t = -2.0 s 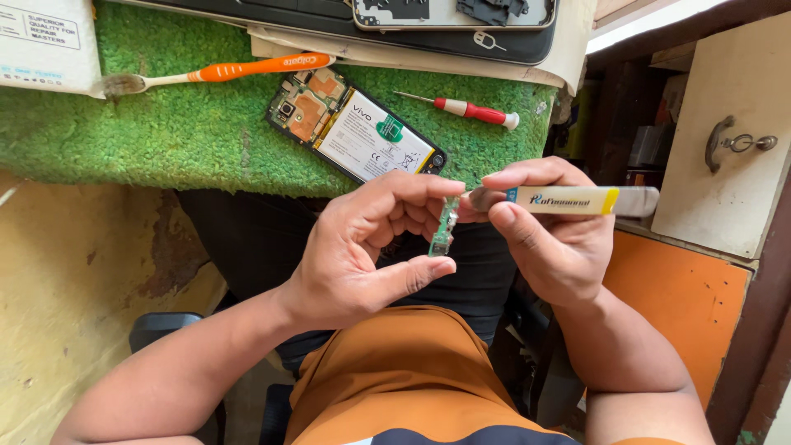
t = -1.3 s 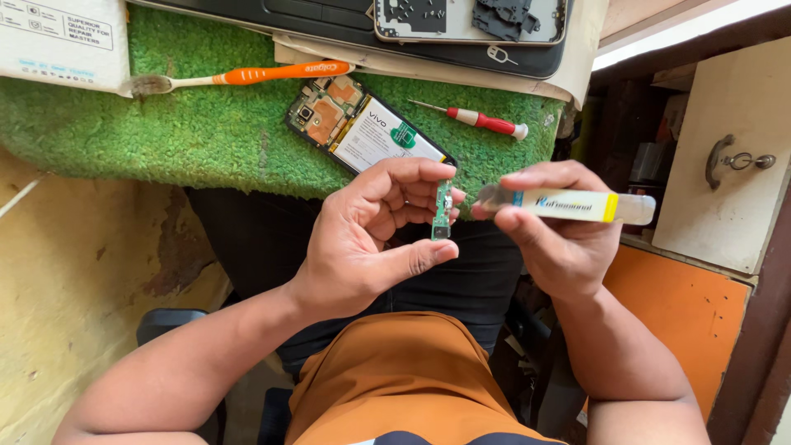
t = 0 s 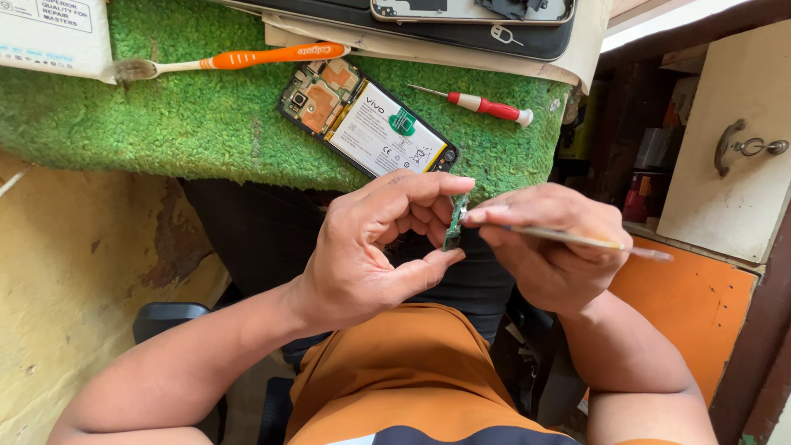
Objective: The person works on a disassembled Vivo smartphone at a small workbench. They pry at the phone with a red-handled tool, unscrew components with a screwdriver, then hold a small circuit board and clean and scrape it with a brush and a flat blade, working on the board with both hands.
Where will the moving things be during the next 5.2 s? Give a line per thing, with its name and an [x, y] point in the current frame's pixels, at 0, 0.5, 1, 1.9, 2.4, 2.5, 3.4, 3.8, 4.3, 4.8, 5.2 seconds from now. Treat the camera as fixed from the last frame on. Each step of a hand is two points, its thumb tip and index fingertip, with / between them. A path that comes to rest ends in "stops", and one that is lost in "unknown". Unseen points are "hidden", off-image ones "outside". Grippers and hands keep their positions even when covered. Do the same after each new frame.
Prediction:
small green circuit board: [456, 221] [458, 223] [457, 222] [463, 236] [459, 219] [459, 224] [458, 231] [455, 238] [456, 242] stops
flat metal pry blade with label: [569, 237] [563, 261] [564, 282] [571, 298] [578, 221] [573, 216] [575, 235] [569, 245] [576, 230] stops
left hand: [449, 260]/[466, 184] [453, 268]/[469, 186] [430, 242]/[481, 193] [430, 255]/[489, 213] [451, 260]/[466, 180] [452, 260]/[464, 183] [454, 268]/[461, 189] [455, 274]/[460, 195] [453, 277]/[460, 198] [453, 284]/[462, 204] [451, 284]/[464, 205]
right hand: [486, 221]/[492, 207] [490, 227]/[502, 218] [487, 235]/[511, 230] [492, 247]/[515, 240] [502, 222]/[517, 213] [500, 225]/[517, 211] [491, 231]/[517, 216] [480, 236]/[497, 220] [490, 231]/[510, 222] [490, 236]/[505, 229] [487, 239]/[501, 233]

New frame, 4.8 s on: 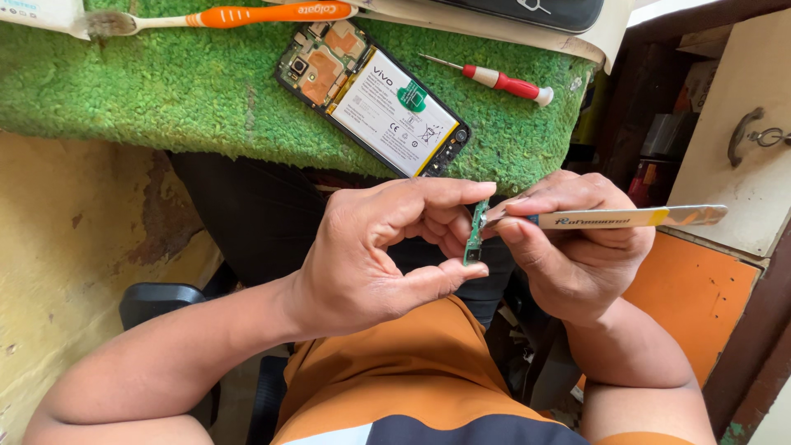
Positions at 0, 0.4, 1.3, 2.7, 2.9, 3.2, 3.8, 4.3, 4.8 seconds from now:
small green circuit board: [476, 231] [475, 230] [421, 148] [463, 236] [466, 247] [460, 252] [466, 270] [464, 264] [466, 254]
flat metal pry blade with label: [604, 219] [602, 223] [539, 101] [457, 79] stops
metal SIM ejector pin: [533, 4] [533, 4] [533, 4] [499, 232] [492, 244] [484, 254] [492, 273] [488, 268] [488, 256]
left hand: [471, 272]/[485, 187] [468, 272]/[487, 187] [431, 203]/[422, 114] [458, 290]/[471, 195] [458, 301]/[472, 203] [455, 306]/[465, 213] [454, 326]/[474, 233] [457, 320]/[475, 228] [461, 308]/[476, 222]
right hand: [509, 222]/[526, 214] [506, 225]/[521, 219] [512, 132]/[535, 123] [525, 240]/[547, 230] [507, 250]/[531, 246] [492, 266]/[518, 259] [503, 275]/[532, 266] [501, 271]/[526, 265] [495, 264]/[521, 257]

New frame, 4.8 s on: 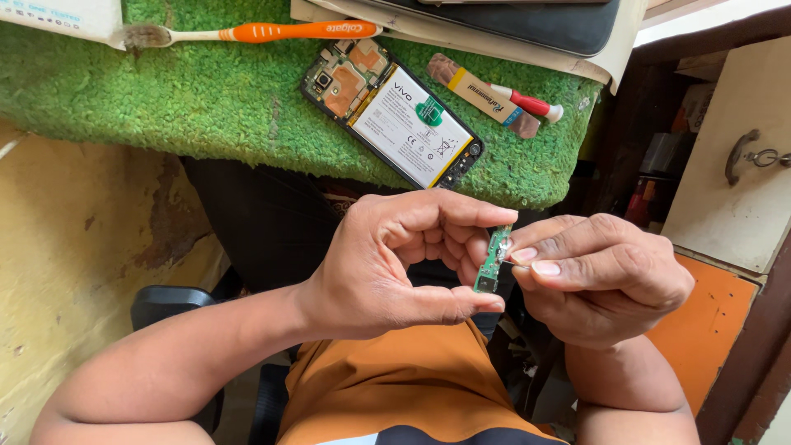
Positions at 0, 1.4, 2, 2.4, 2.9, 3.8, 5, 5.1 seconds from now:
small green circuit board: [493, 260] [497, 262] [499, 261] [498, 253] [479, 219] [479, 222] [471, 210] [470, 210]
metal SIM ejector pin: [513, 262] [514, 255] [519, 249] [516, 250] [499, 216] [488, 228] [498, 231] [498, 223]
left hand: [488, 311]/[503, 230] [494, 310]/[504, 230] [492, 311]/[510, 227] [490, 303]/[508, 224] [476, 257]/[498, 193] [467, 247]/[488, 204] [468, 230]/[478, 194] [466, 230]/[474, 195]
right hand: [520, 270]/[546, 263] [519, 259]/[546, 254] [524, 257]/[552, 251] [520, 261]/[547, 254] [513, 222]/[531, 207] [495, 234]/[506, 220] [499, 219]/[516, 213] [499, 222]/[517, 211]

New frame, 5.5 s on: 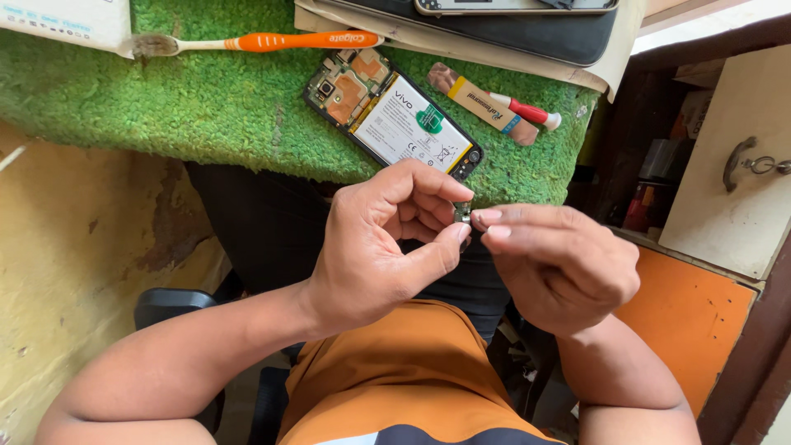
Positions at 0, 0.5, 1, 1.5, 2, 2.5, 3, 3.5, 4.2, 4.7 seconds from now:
small green circuit board: [462, 214] [464, 219] [465, 223] [464, 224] [465, 226] [465, 226] [466, 224] [467, 228] [472, 232] [476, 241]
metal SIM ejector pin: [477, 224] [471, 233] [467, 234] [467, 236] [471, 238] [473, 240] [472, 240] [471, 242] [480, 247] [513, 240]
left hand: [463, 238]/[464, 200] [461, 237]/[466, 197] [460, 239]/[467, 205] [458, 239]/[468, 205] [461, 241]/[467, 208] [456, 244]/[465, 208] [456, 245]/[467, 207] [458, 246]/[468, 211] [464, 250]/[475, 216] [468, 244]/[479, 212]
right hand: [490, 228]/[499, 226] [475, 239]/[479, 239] [471, 245]/[472, 243] [466, 249]/[476, 247] [474, 241]/[483, 242] [475, 242]/[487, 244] [473, 241]/[490, 244] [476, 244]/[490, 244] [483, 250]/[501, 251] [529, 237]/[540, 235]

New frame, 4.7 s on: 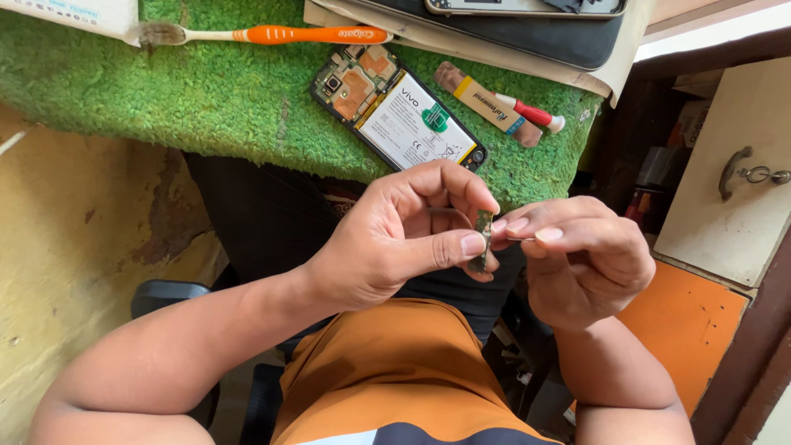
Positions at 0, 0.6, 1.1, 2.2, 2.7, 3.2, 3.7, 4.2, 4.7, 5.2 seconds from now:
small green circuit board: [483, 240] [496, 249] [493, 238] [491, 228] [488, 228] [494, 230] [491, 227] [491, 223] [490, 227] [508, 285]
metal SIM ejector pin: [519, 240] [509, 259] [501, 247] [501, 241] [499, 239] [495, 242] [497, 242] [496, 237] [492, 237] [563, 199]
left hand: [475, 242]/[486, 212] [477, 258]/[461, 254] [479, 252]/[462, 249] [470, 238]/[466, 233] [464, 235]/[474, 229] [469, 236]/[466, 230] [467, 238]/[458, 233] [464, 237]/[467, 233] [467, 234]/[464, 228] [483, 290]/[478, 278]
right hand: [535, 237]/[546, 235] [516, 253]/[532, 249] [508, 243]/[516, 240] [510, 250]/[586, 257] [500, 238]/[551, 268] [507, 255]/[573, 263] [506, 255]/[574, 265] [502, 248]/[569, 266] [510, 245]/[565, 242] [582, 203]/[613, 192]

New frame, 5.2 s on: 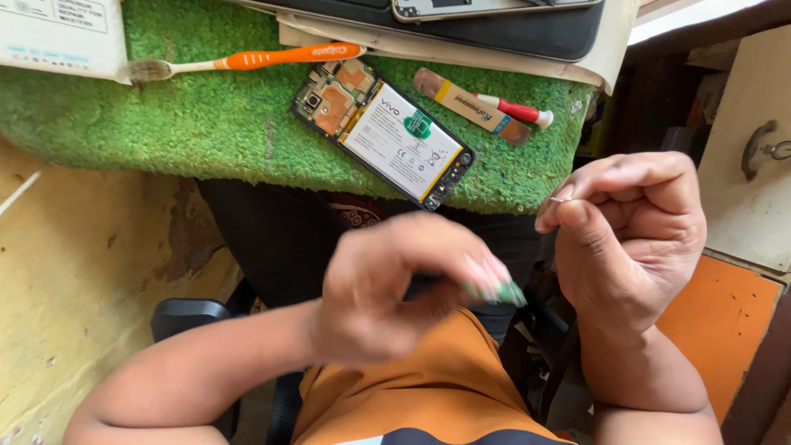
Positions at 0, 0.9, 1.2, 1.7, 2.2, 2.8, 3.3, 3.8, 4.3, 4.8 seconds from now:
small green circuit board: [499, 294] [493, 213] [492, 221] [492, 227] [491, 226] [494, 219] [478, 206] [487, 219] [467, 196] [436, 170]
metal SIM ejector pin: [557, 200] [511, 225] [511, 230] [506, 237] [501, 236] [500, 229] [530, 202] [536, 166] [524, 133] [472, 126]
left hand: [476, 300]/[467, 289] [463, 214]/[467, 207] [464, 223]/[468, 214] [467, 234]/[476, 220] [465, 235]/[472, 218] [466, 231]/[476, 216] [449, 216]/[456, 201] [455, 223]/[457, 212] [443, 203]/[443, 190] [417, 178]/[417, 165]
right hand: [576, 204]/[608, 189] [519, 222]/[542, 211] [514, 232]/[529, 226] [511, 231]/[533, 227] [501, 232]/[523, 233] [504, 224]/[517, 224] [545, 194]/[568, 187] [542, 163]/[554, 164] [535, 135]/[544, 125] [492, 138]/[496, 122]

